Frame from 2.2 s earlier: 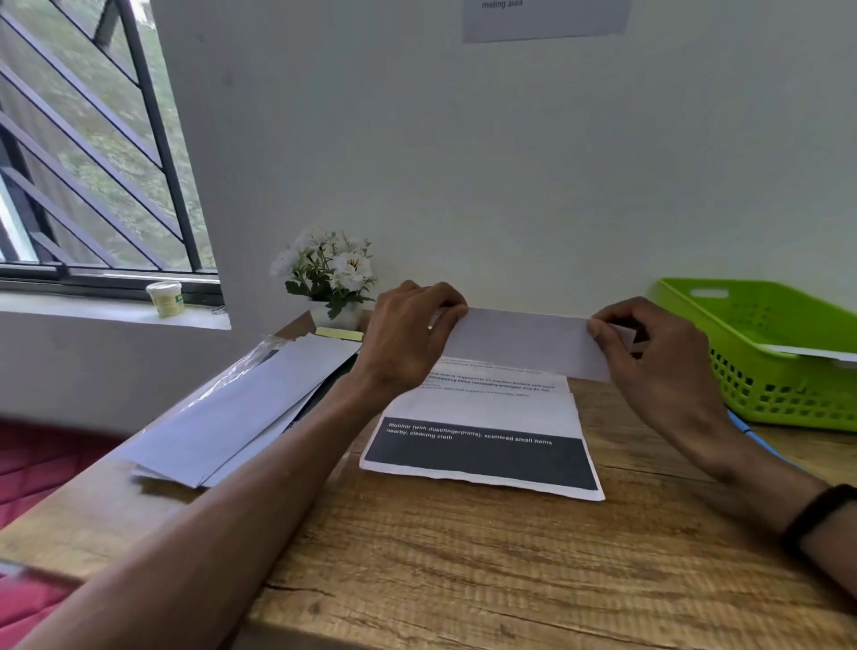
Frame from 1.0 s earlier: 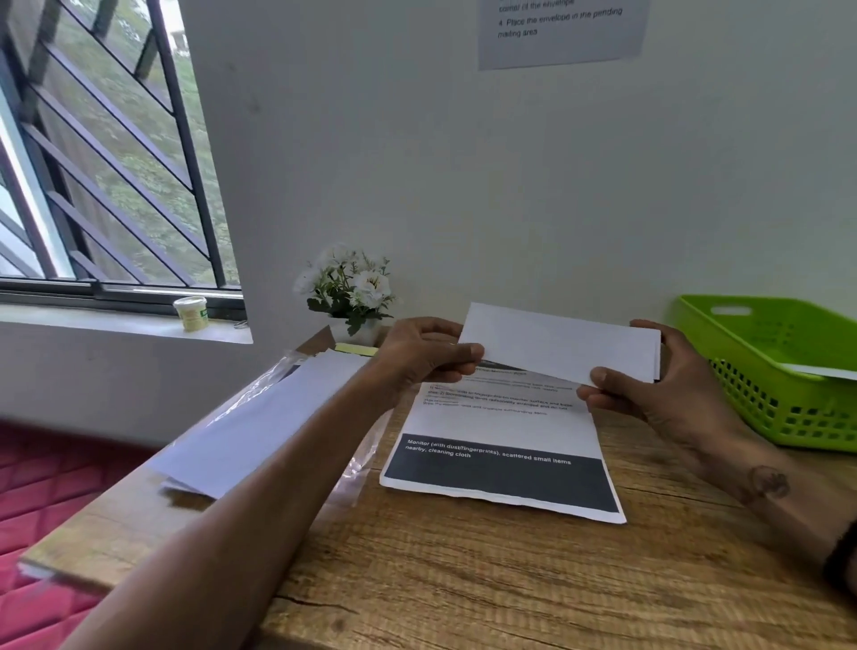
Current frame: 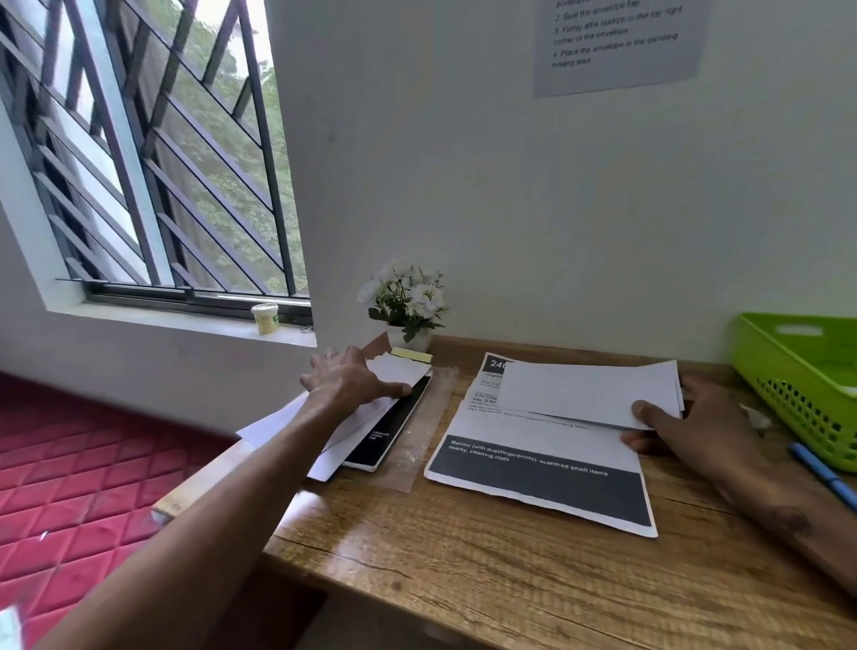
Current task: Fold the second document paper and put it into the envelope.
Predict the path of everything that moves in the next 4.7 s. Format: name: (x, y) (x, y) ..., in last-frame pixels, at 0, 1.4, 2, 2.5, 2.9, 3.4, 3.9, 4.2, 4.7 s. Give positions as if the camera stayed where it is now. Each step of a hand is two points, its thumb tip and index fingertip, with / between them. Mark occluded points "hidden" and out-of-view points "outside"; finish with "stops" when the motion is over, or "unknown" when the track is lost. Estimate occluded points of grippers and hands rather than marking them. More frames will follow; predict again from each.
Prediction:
folded white document: (589, 393) (643, 332) (635, 349) (626, 375) (624, 387) (639, 377) (631, 374) (623, 376) (621, 359)
long white envelope: (321, 413) (444, 386) (437, 377) (441, 371) (464, 381) (485, 369) (491, 365) stops
left hand: (412, 385)/(359, 372) (504, 330)/(489, 358) (491, 311)/(469, 342) (497, 312)/(474, 343) (541, 337)/(518, 356) (553, 418)/(547, 325) (560, 413)/(551, 323) (569, 416)/(559, 325) (571, 404)/(554, 315)
right hand: (635, 400)/(637, 383) (707, 359)/(710, 331) (686, 374)/(687, 350) (672, 391)/(669, 367) (651, 396)/(646, 377) (661, 383)/(660, 366) (667, 376)/(680, 368) (646, 381)/(646, 371) (645, 379)/(646, 364)

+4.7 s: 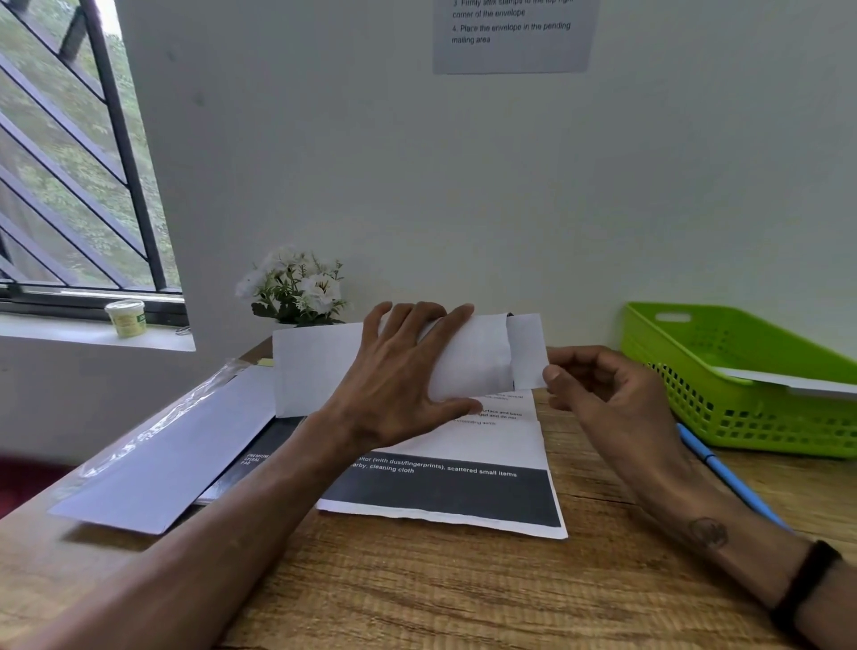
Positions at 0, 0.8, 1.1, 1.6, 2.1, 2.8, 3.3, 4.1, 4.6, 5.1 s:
long white envelope: (394, 363) (422, 374) (425, 376) (459, 440) (581, 541) (608, 557) (595, 549) (563, 541) (542, 457) (563, 409)
left hand: (479, 402)/(459, 306) (508, 408)/(492, 319) (515, 418)/(500, 321) (517, 329)/(505, 337) (507, 392)/(505, 387) (528, 397)/(521, 386) (505, 400)/(504, 381) (501, 394)/(501, 375) (442, 350)/(445, 333) (436, 322)/(447, 313)
right hand: (550, 371)/(551, 356) (503, 402)/(495, 377) (513, 398)/(503, 385) (565, 370)/(573, 348) (544, 402)/(535, 376) (533, 401)/(535, 391) (553, 407)/(550, 378) (558, 417)/(548, 376) (536, 420)/(524, 398) (552, 357)/(529, 344)

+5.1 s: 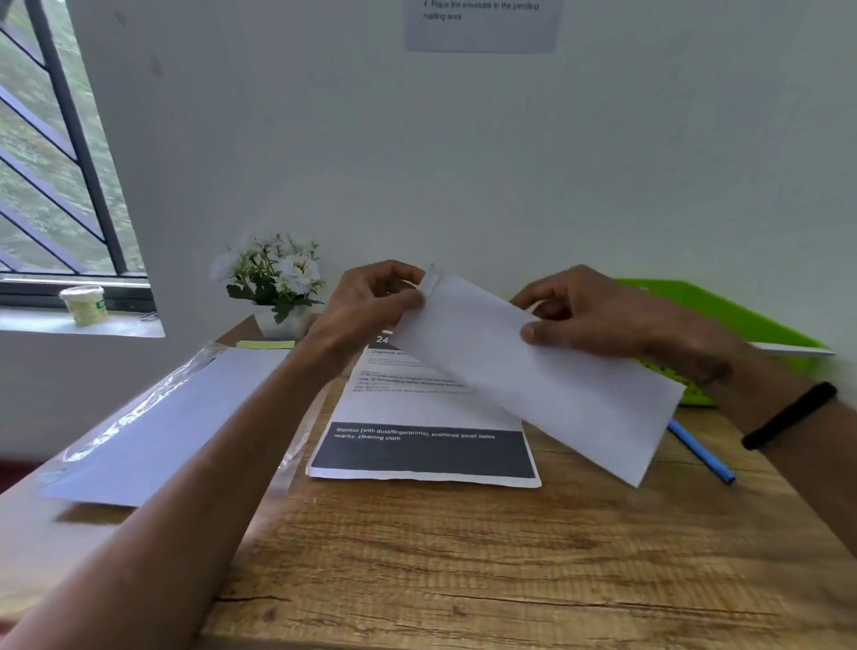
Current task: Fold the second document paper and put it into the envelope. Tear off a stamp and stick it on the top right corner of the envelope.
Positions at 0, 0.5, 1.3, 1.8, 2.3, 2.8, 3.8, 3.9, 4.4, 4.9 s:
long white envelope: (536, 375) (430, 412) (479, 429) stops
roll of stamps: (598, 371) (598, 371) (590, 368) (534, 350) (503, 352) (506, 353) (569, 367) (568, 375) stops
small stamp: hidden hidden hidden hidden hidden hidden (614, 309) (613, 311) (545, 357) (542, 355)
left hand: (417, 298)/(427, 289) (383, 217)/(419, 299) (485, 339)/(460, 371) (532, 344)/(526, 338) (513, 372)/(498, 344) (511, 376)/(500, 349) (570, 379)/(568, 352) (561, 376)/(563, 342) (536, 350)/(531, 332) (539, 351)/(533, 349)
right hand: (526, 327)/(504, 316) (461, 427)/(443, 410) (572, 381)/(587, 325) (512, 371)/(535, 308) (518, 371)/(534, 331) (533, 360)/(540, 356) (602, 315)/(608, 304) (598, 312)/(608, 304) (555, 359)/(553, 312) (557, 353)/(556, 327)

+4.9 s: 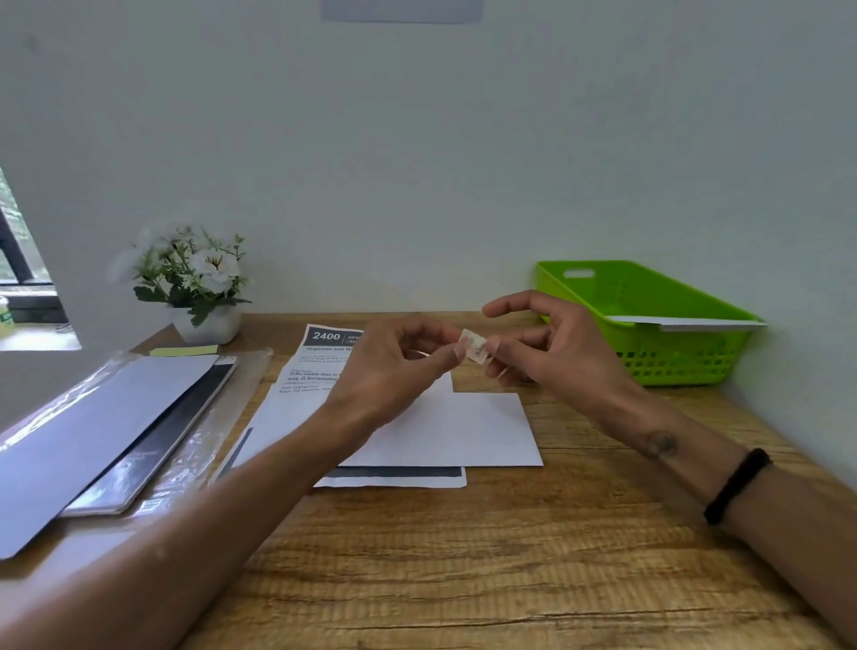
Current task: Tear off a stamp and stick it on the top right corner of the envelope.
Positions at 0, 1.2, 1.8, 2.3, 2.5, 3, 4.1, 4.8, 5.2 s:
small stamp: (474, 346) (508, 382) (505, 407) stops
left hand: (469, 342)/(465, 340) (485, 369)/(473, 335) (514, 427)/(508, 393) (512, 424)/(508, 400) (512, 422)/(509, 400) (512, 424)/(508, 400) (473, 401)/(500, 386) (477, 402)/(509, 394) (478, 399)/(500, 390)
right hand: (490, 343)/(489, 315) (509, 371)/(519, 356) (513, 399)/(525, 386) (511, 396)/(519, 381) (506, 405)/(520, 383) (517, 396)/(516, 391) (524, 394)/(499, 396) (532, 403)/(502, 418) (530, 405)/(490, 417)

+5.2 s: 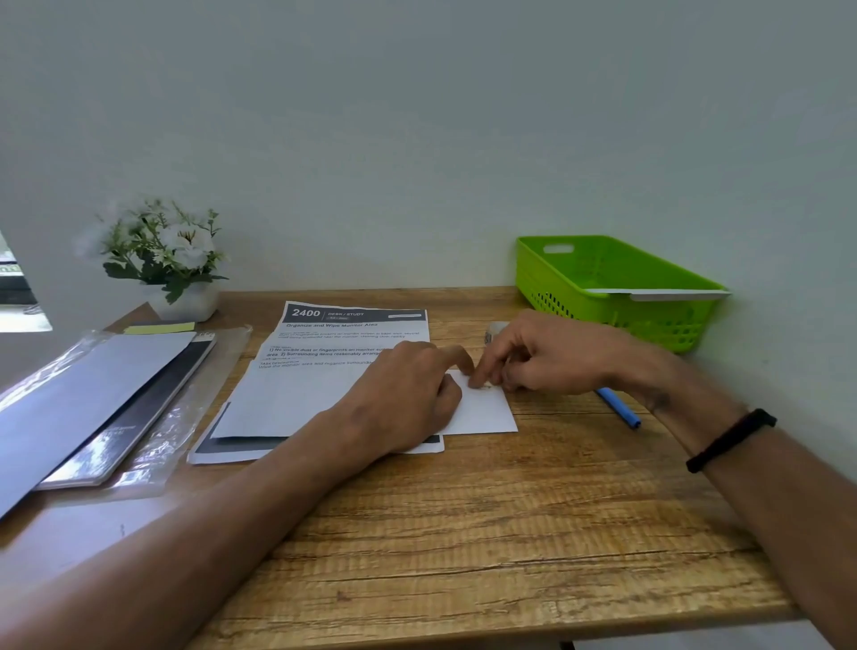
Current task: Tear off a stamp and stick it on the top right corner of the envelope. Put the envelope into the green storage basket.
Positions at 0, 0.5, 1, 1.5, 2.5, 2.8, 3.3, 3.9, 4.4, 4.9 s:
long white envelope: (368, 402) (368, 402) (368, 409) (364, 400) (519, 219) (654, 207) (682, 282) (669, 290) (660, 286) (649, 287)
small stamp: (483, 382) (483, 382) hidden hidden (498, 70) (603, 82) hidden hidden hidden hidden
left hand: (457, 369)/(478, 360) (443, 344)/(440, 333) (317, 419)/(334, 364) (323, 364)/(304, 361) (472, 304)/(463, 250) (614, 286)/(595, 231) (633, 272)/(638, 266) (679, 295)/(661, 281) (660, 275)/(657, 275) (512, 299)/(503, 288)
right hand: (508, 374)/(469, 386) (512, 352)/(482, 362) (485, 360)/(454, 362) (488, 358)/(458, 339) (535, 339)/(554, 325) (687, 309)/(706, 285) (733, 278)/(740, 274) (728, 287)/(715, 282) (719, 290)/(698, 290) (560, 341)/(549, 331)

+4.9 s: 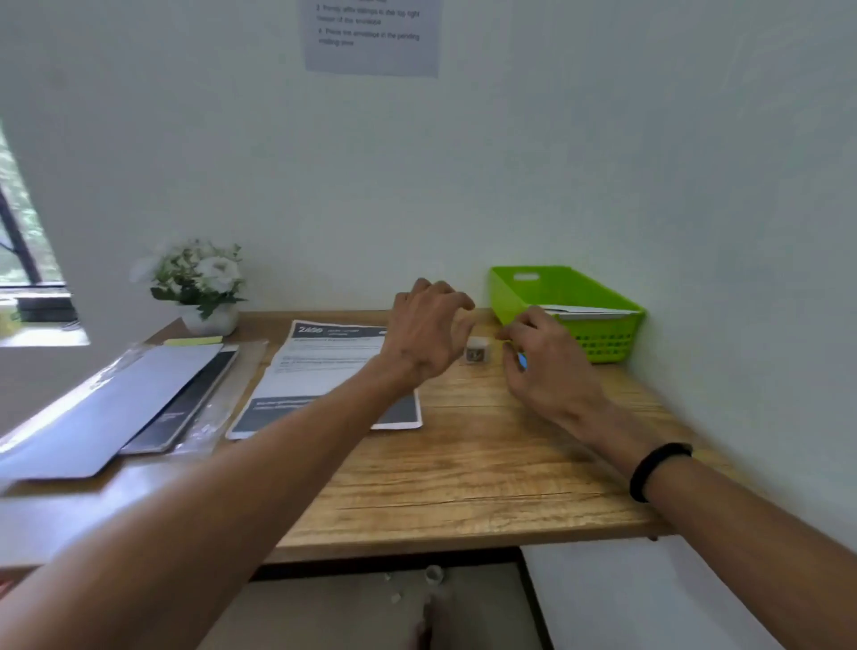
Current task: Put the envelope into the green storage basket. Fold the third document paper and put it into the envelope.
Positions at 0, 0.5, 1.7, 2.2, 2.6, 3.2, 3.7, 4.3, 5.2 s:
printed sheet with dark bands: (332, 370) (332, 370) (362, 399) (378, 392) (384, 385) (381, 385) (360, 374) (374, 371) (378, 400)
left hand: (472, 318)/(467, 310) (294, 334)/(277, 349) (311, 338)/(295, 316) (316, 303)/(324, 307) (331, 341)/(343, 336) (328, 335)/(341, 334) (306, 323)/(328, 316) (329, 320)/(333, 317) (356, 333)/(349, 349)
right hand: (508, 351)/(501, 343) (396, 358)/(404, 342) (405, 365)/(410, 345) (427, 344)/(433, 321) (440, 334)/(443, 322) (459, 332)/(443, 321) (426, 339)/(437, 312) (437, 334)/(436, 321) (414, 338)/(416, 339)

